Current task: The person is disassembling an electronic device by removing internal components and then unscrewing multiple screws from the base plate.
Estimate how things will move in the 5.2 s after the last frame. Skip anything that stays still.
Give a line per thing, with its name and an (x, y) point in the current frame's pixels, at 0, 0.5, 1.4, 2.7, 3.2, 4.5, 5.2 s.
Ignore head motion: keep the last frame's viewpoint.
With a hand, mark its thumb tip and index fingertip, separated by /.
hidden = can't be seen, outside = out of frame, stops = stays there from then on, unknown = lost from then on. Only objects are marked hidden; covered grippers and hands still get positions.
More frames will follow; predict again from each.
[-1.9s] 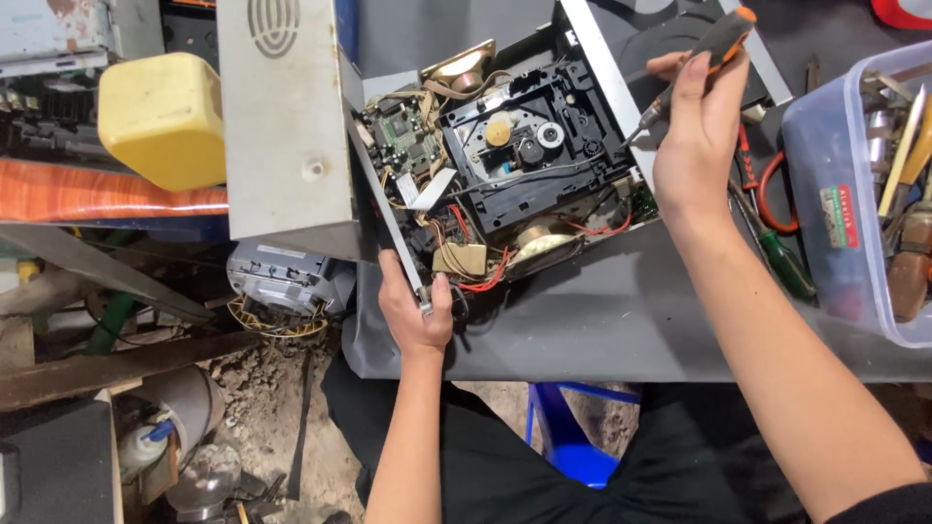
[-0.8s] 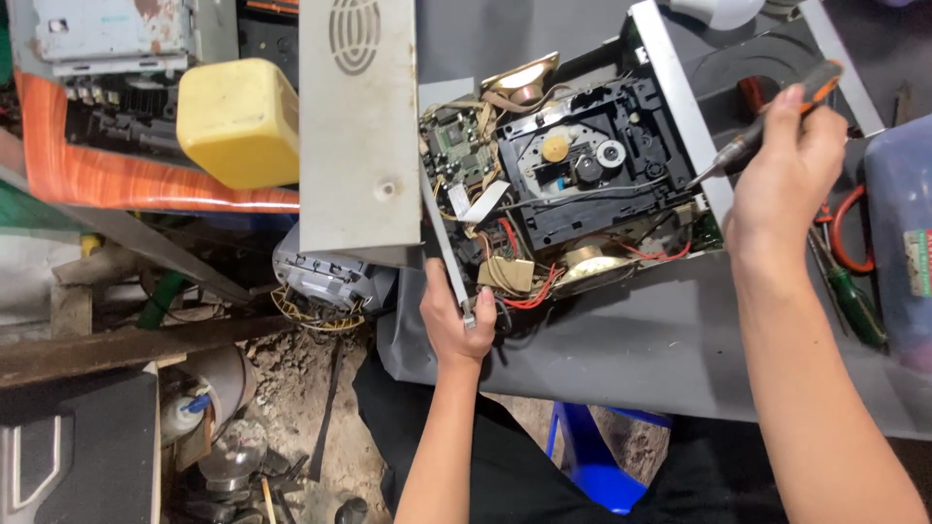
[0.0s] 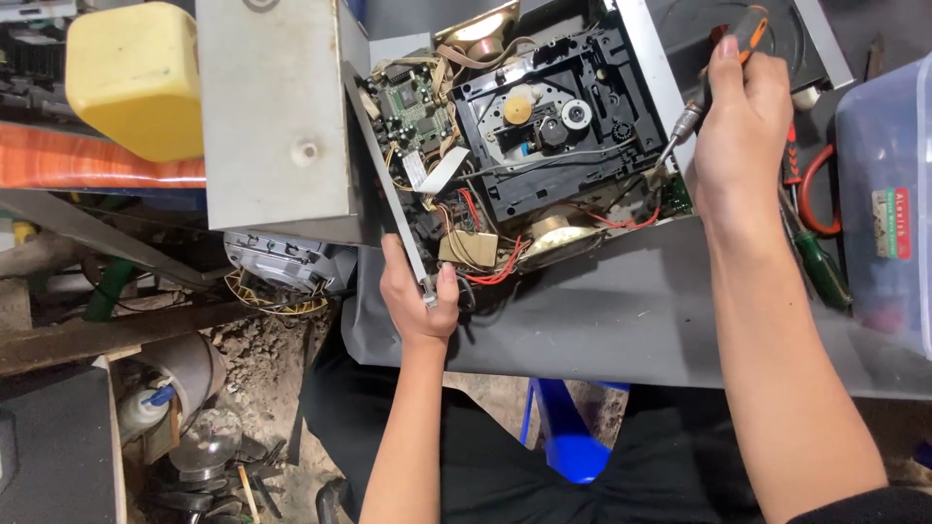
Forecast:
black and orange screwdriver: (714, 80) (722, 76) (719, 90) (646, 179) (646, 185) (648, 182) (675, 182)
right hand: (735, 44)/(723, 86) (748, 36)/(727, 78) (717, 83)/(718, 82) (626, 190)/(637, 174) (628, 195)/(638, 179) (629, 197)/(637, 178) (656, 197)/(679, 163)

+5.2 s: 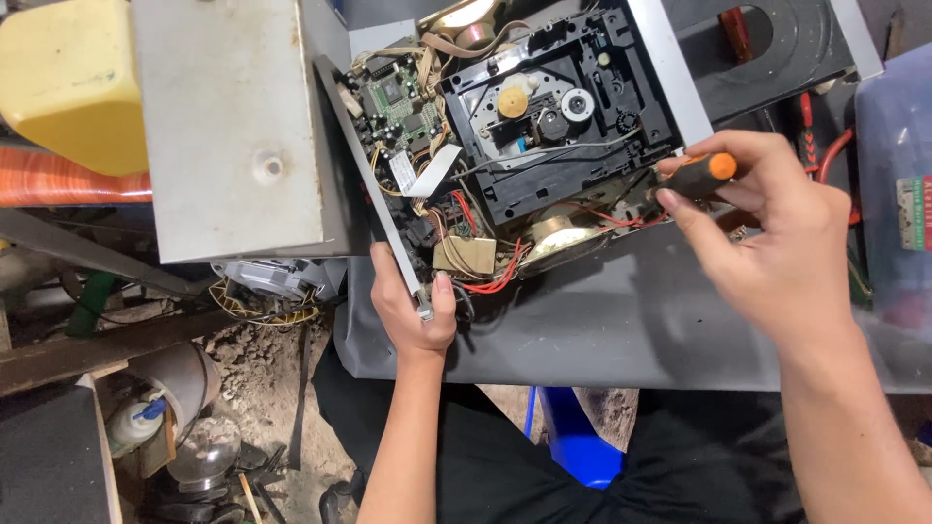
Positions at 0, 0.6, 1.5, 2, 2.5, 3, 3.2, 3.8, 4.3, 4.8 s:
black and orange screwdriver: (690, 179) (775, 130) (717, 81) (799, 83) (912, 119) (899, 4) (911, 2) (840, 37) outside (744, 41)
right hand: (669, 196)/(695, 158) (743, 129)/(813, 95) (700, 79)/(728, 57) (777, 79)/(831, 59) (913, 113)/outside outside outside outside/(874, 6) outside (715, 44)/(725, 37)

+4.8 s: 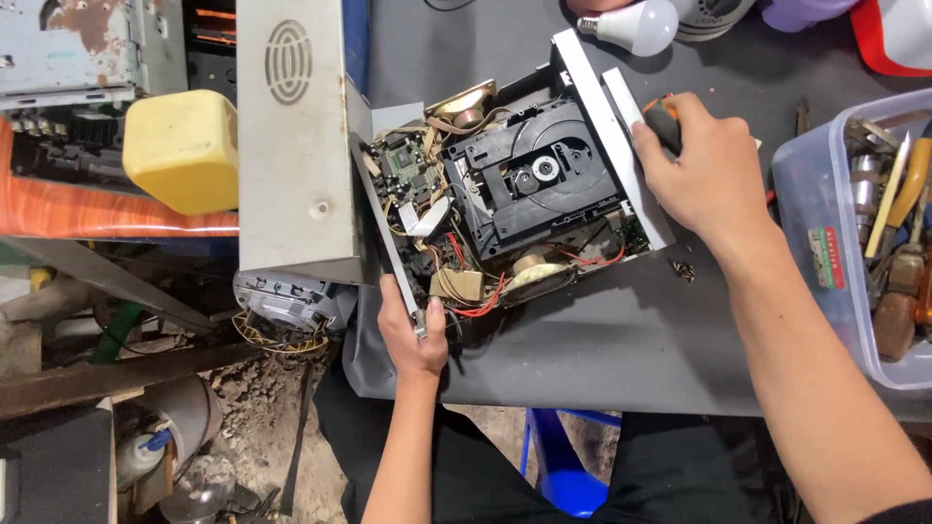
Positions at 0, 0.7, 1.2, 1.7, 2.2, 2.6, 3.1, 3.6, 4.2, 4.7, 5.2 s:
black and orange screwdriver: (664, 125) (670, 124) (678, 117) (676, 114) (656, 128) (647, 146) (646, 149) (637, 147) stops
left hand: (432, 297)/(416, 299) (432, 298)/(417, 296) (432, 297)/(417, 296) (433, 297)/(417, 295) (431, 297)/(417, 294) (440, 304)/(411, 277) (440, 303)/(409, 276) (441, 300)/(403, 268) (432, 298)/(415, 297) (428, 309)/(414, 278) (421, 308)/(407, 283)
right hand: (642, 127)/(653, 122) (645, 126)/(650, 140) (655, 120)/(654, 120) (651, 119)/(641, 109) (629, 131)/(624, 127) (594, 159)/(615, 146) (594, 160)/(624, 150) (597, 155)/(634, 157) stops

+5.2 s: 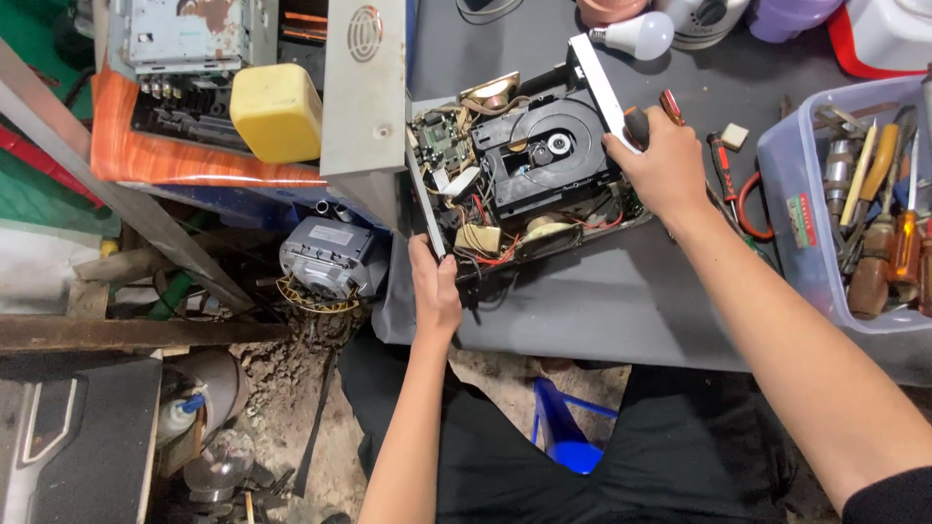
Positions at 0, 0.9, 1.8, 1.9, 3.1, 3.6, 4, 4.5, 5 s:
opened silver disc player chassis: (533, 163) (532, 163) (532, 171) (532, 170) (616, 164) (624, 170) (616, 165) (602, 158) (597, 163)
black and orange screwdriver: (636, 127) (645, 130) (648, 144) (648, 145) hidden hidden hidden hidden hidden
left hand: (448, 256)/(436, 241) (438, 231)/(438, 226) (451, 234)/(452, 238) (450, 236)/(448, 236) (497, 238)/(512, 236) (494, 258)/(509, 250) (482, 280)/(490, 264) (499, 241)/(494, 237) (540, 295)/(448, 190)
right hand: (603, 135)/(634, 139) (611, 136)/(641, 147) (608, 141)/(627, 162) (608, 142)/(633, 167) (727, 67)/(707, 74) (729, 64)/(718, 97) (719, 63)/(698, 94) (708, 70)/(697, 78) (701, 81)/(691, 116)

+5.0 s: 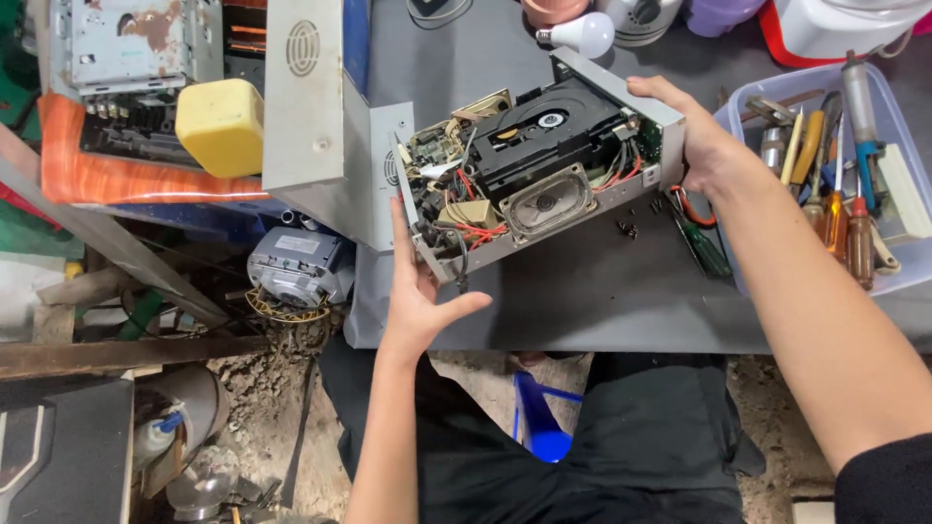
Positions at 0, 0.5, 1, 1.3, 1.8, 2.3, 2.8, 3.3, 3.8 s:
opened silver disc player chassis: (536, 163) (534, 165) (536, 166) (536, 172) (528, 164) (537, 138) (499, 118) (495, 129) (488, 127)
black and orange screwdriver: hidden hidden hidden hidden (649, 178) (637, 132) (623, 79) (612, 111) (599, 111)
left hand: (485, 292)/(394, 196) (457, 301)/(403, 213) (442, 244)/(411, 191) (411, 248)/(394, 192) (413, 209)/(385, 168) (458, 239)/(390, 171) (423, 192)/(367, 155) (460, 203)/(380, 165) (463, 206)/(408, 192)
right hand: (629, 80)/(625, 113) (632, 85)/(632, 115) (636, 88)/(621, 126) (644, 69)/(610, 119) (694, 85)/(683, 73) (726, 48)/(648, 66) (606, 58)/(615, 68) (586, 94)/(597, 91) (570, 96)/(584, 92)

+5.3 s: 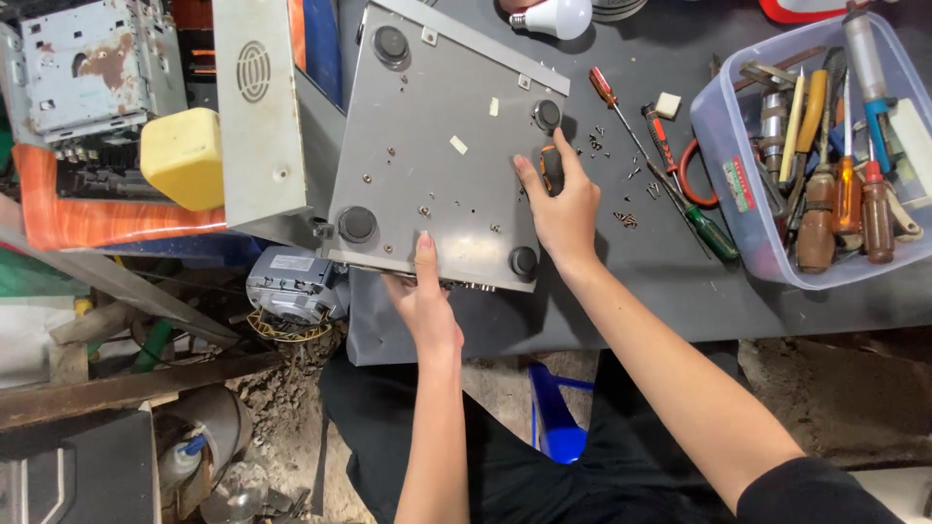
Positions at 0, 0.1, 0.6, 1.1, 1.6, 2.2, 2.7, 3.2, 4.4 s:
opened silver disc player chassis: (444, 148) (449, 152) (455, 179) (467, 175) (471, 175) (467, 176) (471, 174) stops
black and orange screwdriver: (552, 167) (554, 165) (559, 159) (570, 147) (570, 140) (580, 123) (554, 120) (555, 120) (539, 127)
left hand: (435, 233)/(391, 239) (435, 234)/(396, 241) (443, 252)/(426, 268) (457, 262)/(460, 263) (456, 267)/(482, 269) (451, 278)/(465, 322) (427, 302)/(411, 336) (436, 304)/(427, 325) (429, 297)/(427, 325)
right hand: (516, 160)/(557, 134) (517, 158)/(558, 131) (518, 157)/(556, 122) (532, 148)/(560, 115) (534, 149)/(558, 115) (582, 96)/(565, 98) (579, 96)/(561, 76) (581, 70)/(553, 102) (539, 82)/(541, 140)

